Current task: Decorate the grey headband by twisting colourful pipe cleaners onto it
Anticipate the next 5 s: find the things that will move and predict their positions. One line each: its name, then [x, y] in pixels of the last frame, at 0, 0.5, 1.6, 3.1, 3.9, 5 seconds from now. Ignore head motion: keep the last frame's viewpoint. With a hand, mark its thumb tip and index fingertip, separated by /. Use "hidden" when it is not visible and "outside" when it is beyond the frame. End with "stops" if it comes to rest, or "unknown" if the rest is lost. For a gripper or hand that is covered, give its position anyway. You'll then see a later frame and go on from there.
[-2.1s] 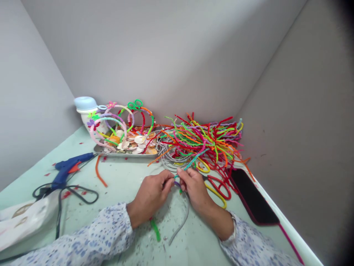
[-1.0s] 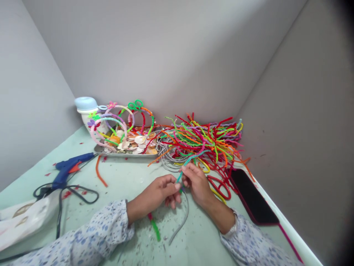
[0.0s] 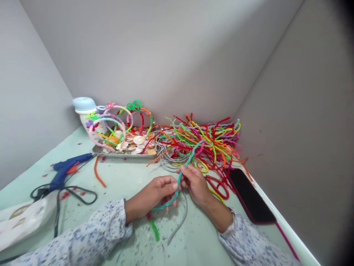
teal pipe cleaner: [180, 175] [185, 174] [184, 214] [181, 221] [185, 219] [192, 222]
left hand: [180, 185]/[180, 191] [181, 193]/[180, 201] [168, 170]/[171, 170] [166, 168]/[169, 171] [168, 171]/[168, 169] [171, 176]/[169, 178]
right hand: [181, 166]/[177, 172] [191, 160]/[186, 167] [167, 191]/[170, 205] [168, 184]/[170, 194] [170, 185]/[173, 194] [172, 181]/[172, 188]

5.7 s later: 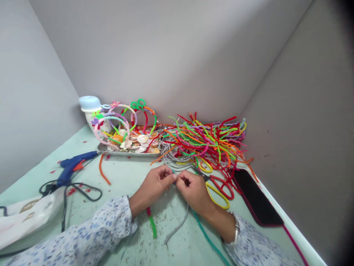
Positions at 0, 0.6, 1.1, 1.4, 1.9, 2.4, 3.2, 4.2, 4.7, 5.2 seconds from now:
teal pipe cleaner: [199, 223] [199, 223] [196, 223] [198, 224] [198, 224] [198, 224] [201, 223] [203, 223] [208, 225] [216, 236]
left hand: [176, 176]/[174, 179] [170, 170]/[169, 173] [175, 173]/[174, 176] [174, 173]/[175, 175] [176, 175]/[175, 177] [175, 174]/[173, 179] [172, 176]/[177, 178] [169, 178]/[174, 180] [171, 180]/[176, 180] [170, 183]/[174, 183]

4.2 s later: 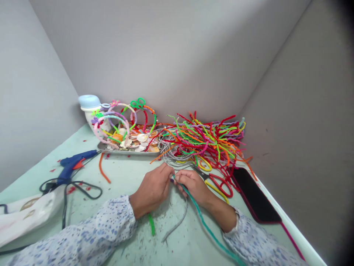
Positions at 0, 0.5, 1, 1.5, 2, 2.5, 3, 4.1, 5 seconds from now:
teal pipe cleaner: [202, 221] [207, 223] [215, 234] [219, 231] [219, 229] [219, 228] [223, 226] [221, 225] [220, 227]
left hand: [169, 177]/[174, 178] [171, 178]/[176, 179] [170, 181]/[174, 182] [171, 182]/[173, 183] [171, 184]/[172, 185] [172, 182]/[177, 181] stops

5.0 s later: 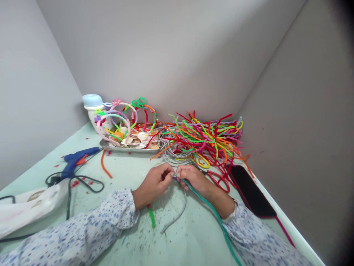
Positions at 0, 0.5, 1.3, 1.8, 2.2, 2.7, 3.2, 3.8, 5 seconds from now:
teal pipe cleaner: [216, 214] [217, 215] [217, 215] [217, 214] [217, 215] [216, 216] [216, 216] [216, 216] [202, 219]

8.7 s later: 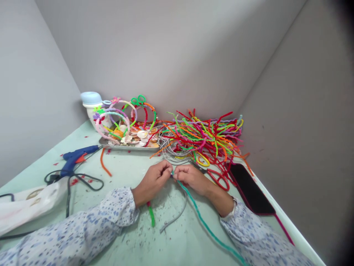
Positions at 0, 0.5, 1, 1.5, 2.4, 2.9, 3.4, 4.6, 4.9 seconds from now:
teal pipe cleaner: [201, 219] [201, 218] [206, 218] [208, 217] [210, 217] stops

